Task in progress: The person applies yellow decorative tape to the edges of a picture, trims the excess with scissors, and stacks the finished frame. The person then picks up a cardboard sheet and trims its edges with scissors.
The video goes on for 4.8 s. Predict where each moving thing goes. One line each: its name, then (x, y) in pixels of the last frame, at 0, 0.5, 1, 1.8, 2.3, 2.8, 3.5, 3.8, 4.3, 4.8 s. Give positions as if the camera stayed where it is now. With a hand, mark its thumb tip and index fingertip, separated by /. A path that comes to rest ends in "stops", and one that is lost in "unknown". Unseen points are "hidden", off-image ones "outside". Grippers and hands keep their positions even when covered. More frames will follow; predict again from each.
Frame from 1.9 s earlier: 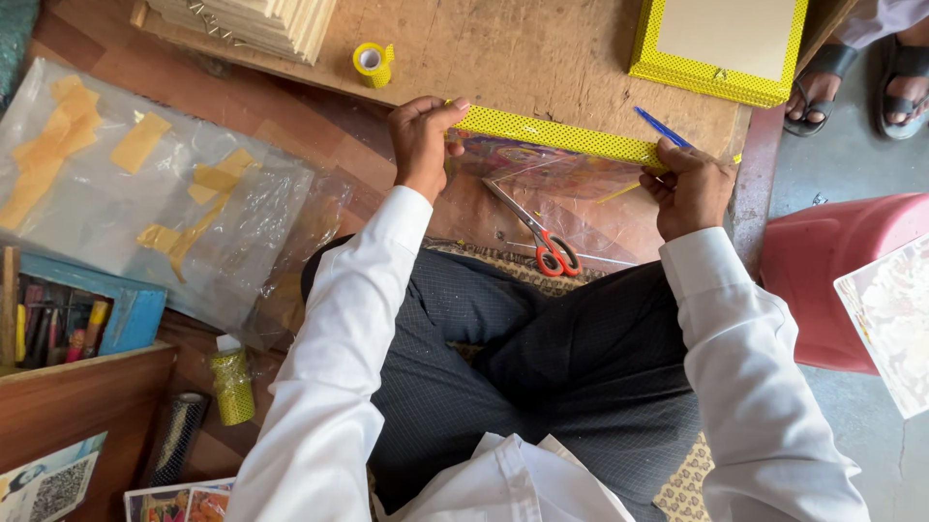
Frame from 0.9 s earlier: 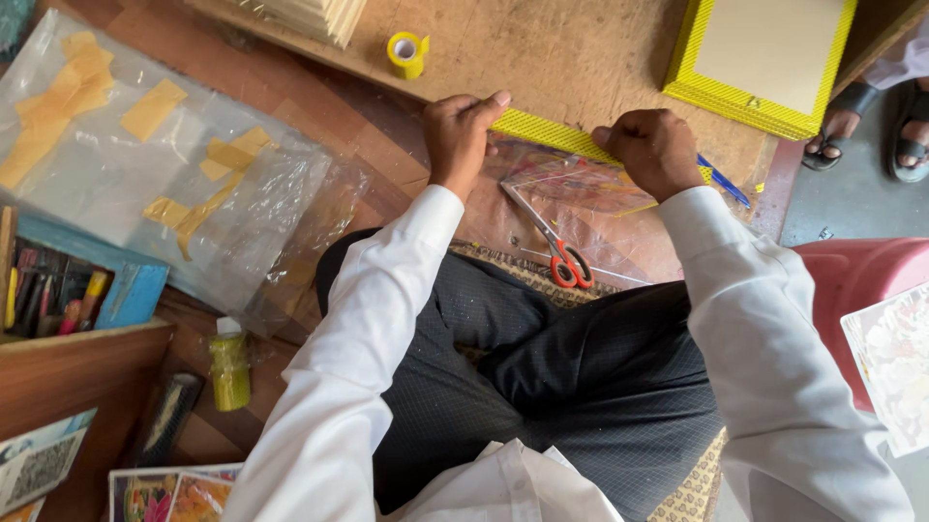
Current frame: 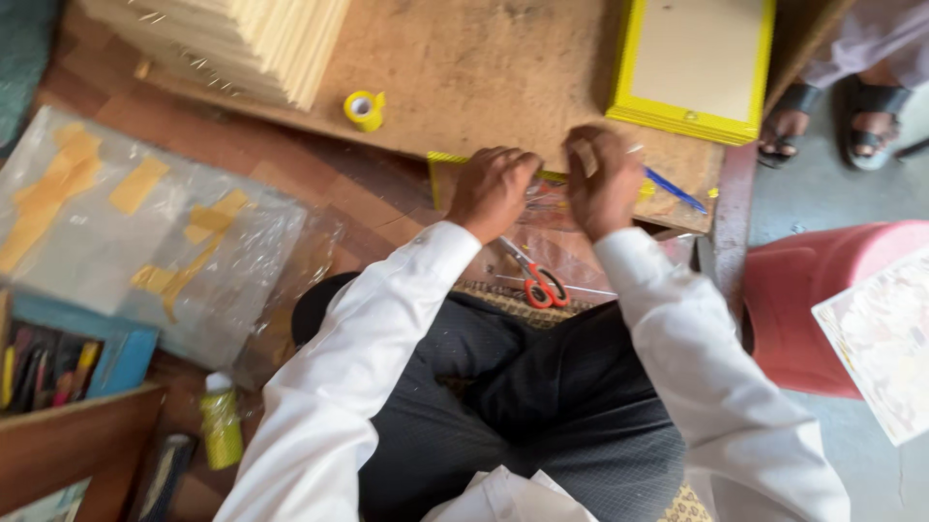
deity picture with yellow border: (534, 196) (545, 196) (540, 192) (535, 183) (495, 138) stops
small yellow tape roll: (363, 110) (363, 110) (363, 110) (360, 110) (357, 97) (497, 217) (506, 238) (372, 230) (380, 223) (379, 222)
left hand: (524, 174)/(531, 172) (473, 166)/(476, 161) (473, 158)/(426, 132) (369, 101)/(353, 95) (366, 97)/(349, 89) (493, 231)/(495, 213) (508, 253)/(499, 249) (407, 234)/(381, 239) (406, 216)/(400, 209) (408, 213)/(403, 209)
right hand: (559, 155)/(560, 151) (603, 188)/(603, 175) (617, 186)/(634, 170) (639, 189)/(627, 190) (597, 174)/(582, 173) (557, 217)/(549, 205) (522, 234)/(519, 236) (587, 207)/(585, 219) stops

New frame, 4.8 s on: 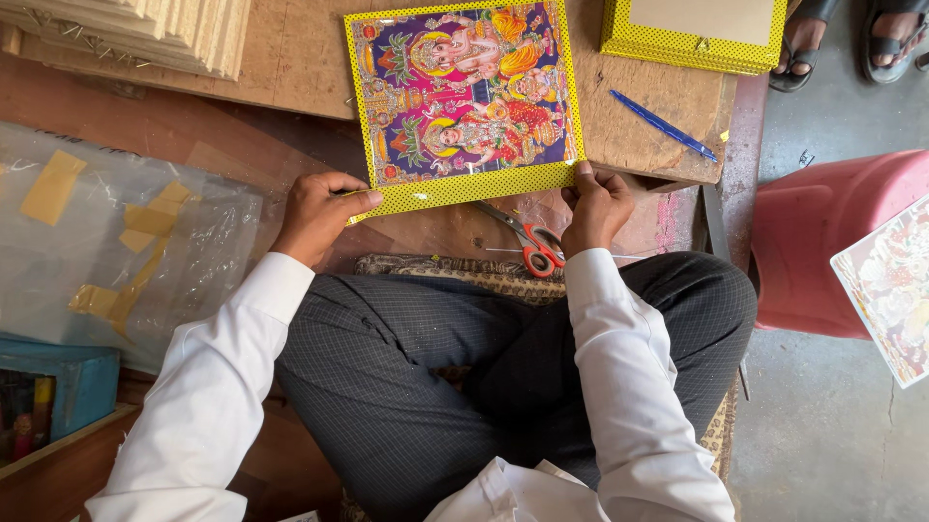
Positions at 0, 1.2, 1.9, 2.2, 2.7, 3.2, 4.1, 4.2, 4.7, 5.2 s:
deity picture with yellow border: (464, 99) (464, 99) (464, 99) (464, 99) (464, 99) (495, 96) stops
small yellow tape roll: (345, 206) (351, 203) (348, 206) (353, 207) (357, 215) (403, 221) (412, 209) (414, 208) (409, 211) hidden
orange-handled scissors: (523, 232) (523, 232) (523, 232) (523, 232) (510, 230) (514, 231) (443, 283) (445, 284) (446, 286) (452, 295)
left hand: (377, 199)/(370, 192) (371, 189)/(367, 189) (364, 191)/(368, 194) (365, 192)/(368, 196) (374, 186)/(374, 192) (422, 193)/(419, 197) (417, 187)/(408, 163) (416, 188)/(411, 165) (416, 192)/(410, 166) (391, 177)/(392, 161)
right hand: (587, 161)/(586, 176) (582, 161)/(585, 161) (438, 220)/(426, 184) (463, 231)/(469, 180) (527, 252)/(541, 231) (518, 246)/(542, 218) (445, 299)/(439, 291) (444, 301)/(442, 297) (444, 308)/(438, 292) (449, 323)/(453, 291)

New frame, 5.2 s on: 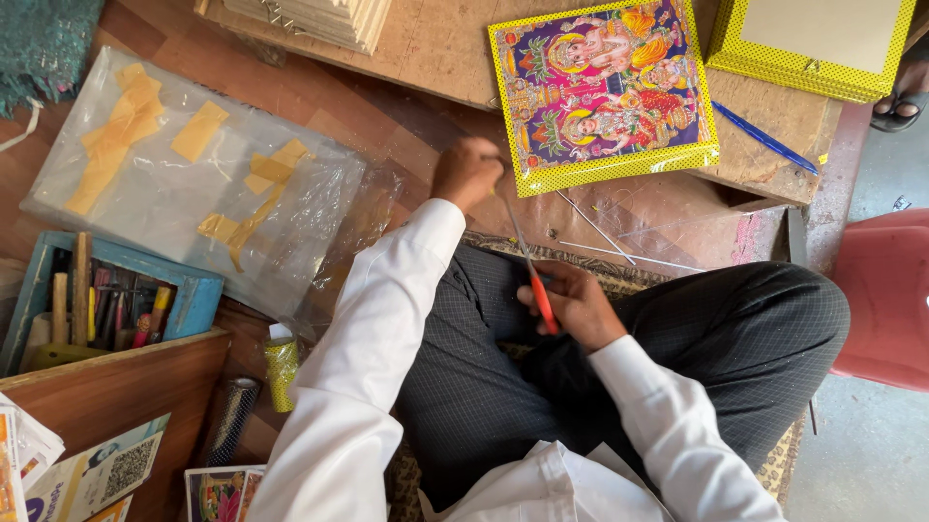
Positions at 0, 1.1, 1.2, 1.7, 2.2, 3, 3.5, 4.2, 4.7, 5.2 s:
deity picture with yellow border: (602, 90) (639, 127) (648, 156) (658, 167) (610, 147) (606, 159) (605, 166) (574, 169) (566, 164) (594, 173)
orange-handled scissors: (531, 270) (582, 242) stops
left hand: (490, 156)/(491, 143) (564, 192)/(571, 196) (597, 229)/(607, 235) (570, 117)/(554, 95) (520, 119)/(519, 100) (506, 92)/(507, 115) (512, 107)/(505, 121) (508, 111)/(506, 132) (487, 110)/(488, 112) (596, 159)/(603, 152)
right hand: (529, 291)/(533, 266) (564, 279)/(599, 228) (593, 260)/(606, 237) (798, 205)/(799, 186) (729, 153)/(725, 146) (745, 137)/(737, 154) (732, 149)/(732, 160) (608, 138)/(631, 145) (605, 132)/(633, 143) (626, 130)/(630, 125)

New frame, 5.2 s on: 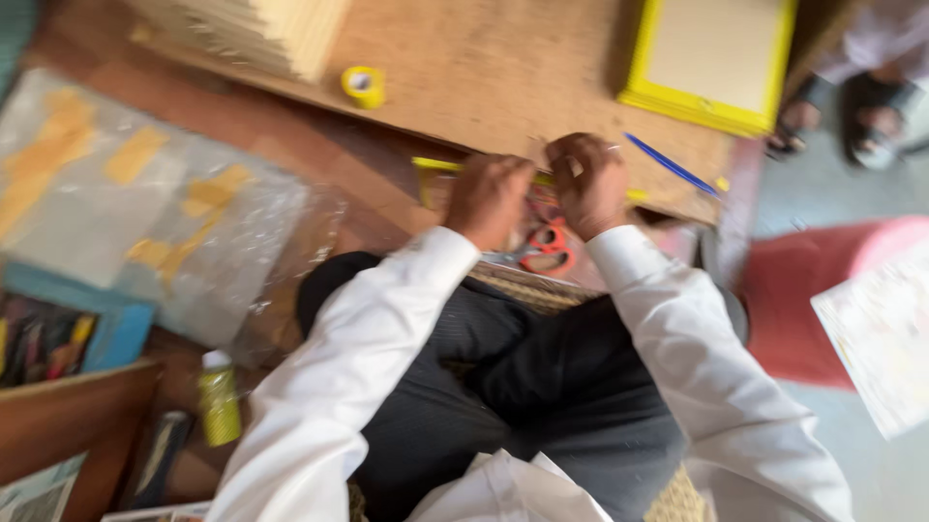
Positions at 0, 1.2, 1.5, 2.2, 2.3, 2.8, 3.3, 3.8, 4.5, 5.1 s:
deity picture with yellow border: (523, 196) (534, 178) (526, 210) (527, 267) (527, 278) (519, 297) (523, 263) (546, 278) (535, 278) (696, 159)
left hand: (520, 182)/(526, 176) (448, 117)/(442, 106) (455, 67)/(449, 74) (464, 139)/(469, 167) (471, 151)/(476, 173) (419, 195)/(440, 210) (400, 153)/(434, 173) (422, 156)/(457, 161) (420, 150)/(430, 163) (571, 136)/(576, 139)
right hand: (545, 156)/(549, 152) (640, 165)/(658, 144) (683, 163)/(666, 167) (585, 184)/(654, 152) (490, 244)/(557, 178) (583, 249)/(660, 211) (649, 271)/(630, 256) (669, 287)/(633, 278) (653, 302)/(627, 301) (832, 256)/(767, 231)

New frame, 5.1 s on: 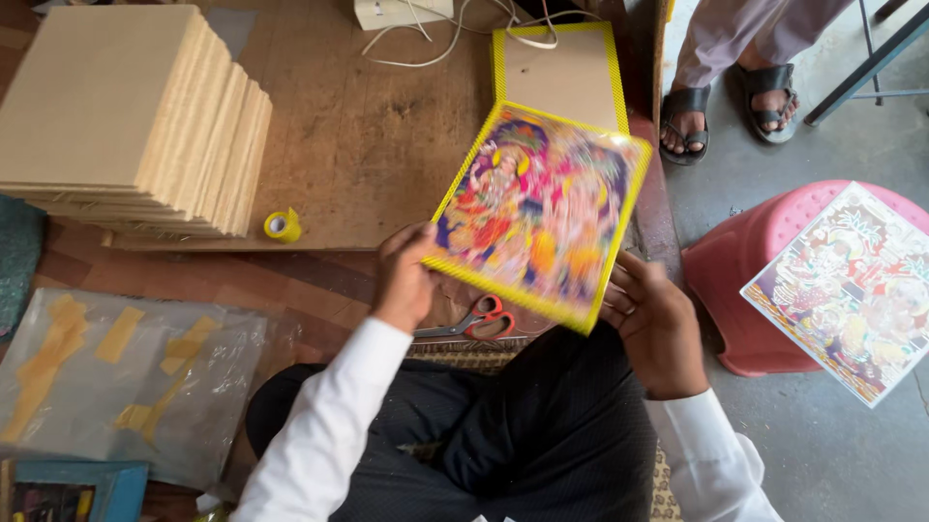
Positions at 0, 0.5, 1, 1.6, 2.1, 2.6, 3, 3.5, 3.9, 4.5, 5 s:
deity picture with yellow border: (537, 210) (566, 83) (560, 78) (547, 94) stops
plain cardboard sheet: (87, 94) (87, 94) (87, 94) (87, 94) (125, 94) (99, 100) (76, 87) (374, 179) (430, 205) (440, 184) (462, 240)
plain cardboard sheet: hidden hidden hidden hidden hidden hidden (104, 156) (35, 186) stops
left hand: (427, 225)/(435, 224) (508, 118)/(503, 117) (521, 159)/(507, 125) (447, 225)/(425, 191) (129, 165)/(44, 194) (84, 190)/(82, 196) (48, 171)/(36, 173) (185, 205)/(178, 200) (356, 266)/(359, 258) (376, 307)/(314, 258) (354, 321)/(325, 280)
right hand: (664, 261)/(618, 252) (637, 139)/(635, 128) (611, 153)/(625, 123) (552, 279)/(558, 243) (486, 339)/(487, 307) (487, 328)/(491, 298) (488, 325)/(492, 297) (504, 253)/(485, 243) (498, 258)/(483, 257) (481, 277)/(486, 261) (513, 323)/(480, 296)

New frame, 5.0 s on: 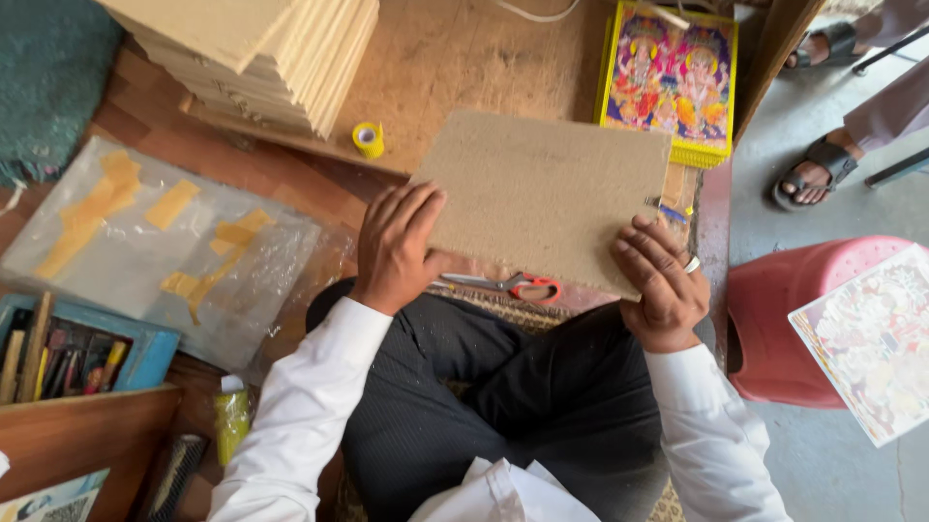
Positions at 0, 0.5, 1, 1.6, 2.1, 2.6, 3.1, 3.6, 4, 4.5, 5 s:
orange-handled scissors: (508, 286) (508, 286) (508, 286) (508, 286) (521, 301) (510, 300) (578, 307) (568, 310) (564, 318) (555, 305) (551, 302)
plain cardboard sheet: (540, 200) (508, 149) (491, 161) (443, 158) (460, 153) (448, 147) (448, 160) (443, 159) (447, 163) (457, 169) (461, 170)
left hand: (453, 241)/(438, 195) (455, 239)/(450, 221) (453, 227)/(464, 227) (403, 171)/(423, 165) (403, 175)/(426, 172) (397, 174)/(422, 169) (405, 179)/(426, 173) (407, 180)/(426, 172) (409, 179)/(428, 175) (418, 185)/(436, 178) (420, 185)/(438, 181)
right hand: (634, 275)/(622, 239) (600, 247)/(606, 233) (558, 268)/(560, 253) (530, 282)/(533, 260) (516, 303)/(525, 290) (527, 303)/(517, 297) (561, 369)/(574, 289) (554, 379)/(576, 296) (547, 372)/(564, 302) (536, 354)/(558, 285) (531, 357)/(553, 289)

